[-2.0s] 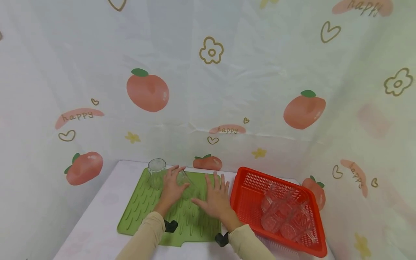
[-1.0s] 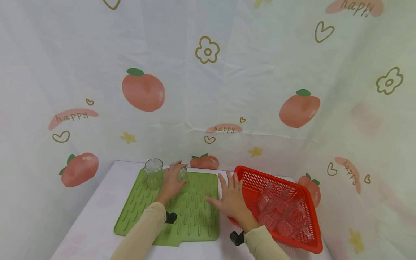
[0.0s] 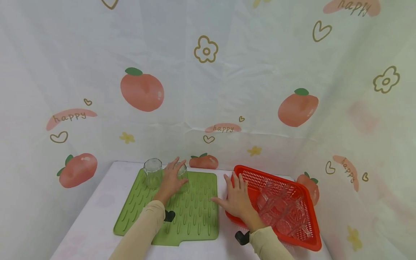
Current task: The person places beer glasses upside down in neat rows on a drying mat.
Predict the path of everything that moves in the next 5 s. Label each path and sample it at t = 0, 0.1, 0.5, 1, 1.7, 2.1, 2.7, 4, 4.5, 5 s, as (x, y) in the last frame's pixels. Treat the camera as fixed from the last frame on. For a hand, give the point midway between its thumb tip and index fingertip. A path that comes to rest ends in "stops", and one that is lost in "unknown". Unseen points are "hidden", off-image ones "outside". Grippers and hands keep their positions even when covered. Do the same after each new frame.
left hand: (184, 171) (184, 171) (185, 170) (182, 170) (167, 175) (157, 180) (148, 187) (144, 198) (144, 201) unknown
right hand: (217, 187) (218, 187) (223, 186) (231, 185) (242, 186) (247, 187) (253, 190) (265, 201) (268, 204) (269, 205)

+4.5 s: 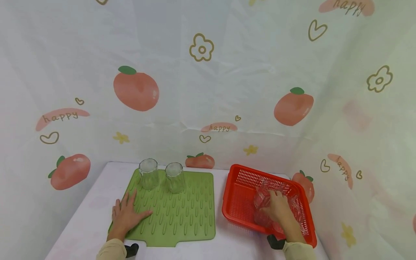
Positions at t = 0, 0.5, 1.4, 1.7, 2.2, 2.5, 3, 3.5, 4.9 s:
clear glass beer mug: (268, 212) (268, 212) (266, 208) (262, 204) (254, 197) (250, 194) (244, 191) (235, 189) (208, 190)
right hand: (264, 203) (265, 204) (261, 200) (258, 196) (253, 191) (250, 189) (244, 187) (237, 185) (217, 186)

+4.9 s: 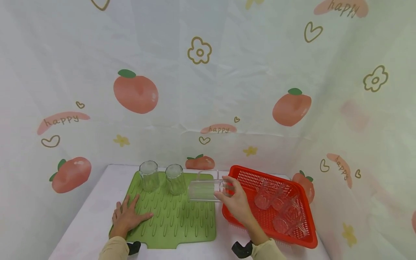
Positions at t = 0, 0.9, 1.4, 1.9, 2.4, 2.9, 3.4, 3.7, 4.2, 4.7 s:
clear glass beer mug: (207, 191) (197, 195) (194, 194) (195, 194) (194, 192) (193, 192) (194, 193) (196, 194) (197, 195) (199, 192)
right hand: (217, 186) (206, 190) (203, 190) (204, 189) (204, 188) (203, 189) (202, 190) (203, 192) (203, 192) (209, 193)

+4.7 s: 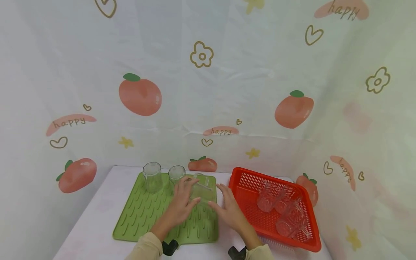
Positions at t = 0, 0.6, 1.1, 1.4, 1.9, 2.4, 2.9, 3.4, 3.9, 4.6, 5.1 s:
clear glass beer mug: (201, 193) (203, 186) (203, 183) stops
left hand: (197, 190) (207, 186) (208, 183) (209, 181) (210, 181) (210, 179) (209, 178) (209, 178) (208, 177) (196, 179) (179, 181)
right hand: (211, 194) (223, 190) (229, 189) (232, 190) (233, 189) (236, 188) (237, 188) (240, 185) (247, 184) (256, 187) (258, 188)

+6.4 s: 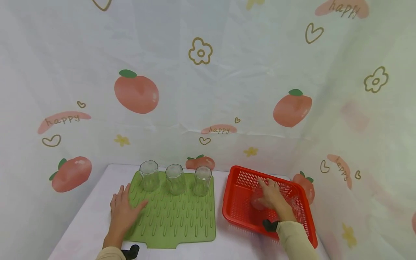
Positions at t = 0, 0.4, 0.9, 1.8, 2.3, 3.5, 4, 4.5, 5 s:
clear glass beer mug: (261, 196) (260, 195) (260, 195) (258, 195) (256, 195) (246, 181) (238, 179) (223, 179) (209, 182)
left hand: (134, 194) (134, 203) (138, 207) (140, 208) unknown
right hand: (257, 191) (256, 190) (256, 189) (255, 190) (254, 189) (248, 178) (244, 177) (235, 178) (222, 181)

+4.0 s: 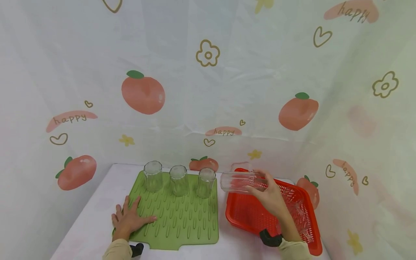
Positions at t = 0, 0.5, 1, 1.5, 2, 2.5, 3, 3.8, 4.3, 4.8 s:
clear glass beer mug: (242, 182) (228, 181) (214, 184) (200, 188) (191, 192) (182, 195) (170, 199) (157, 203) (151, 204) (148, 205)
right hand: (248, 180) (239, 181) (226, 183) (212, 189) (203, 192) (193, 195) (180, 200) (167, 202) (160, 203) (158, 204)

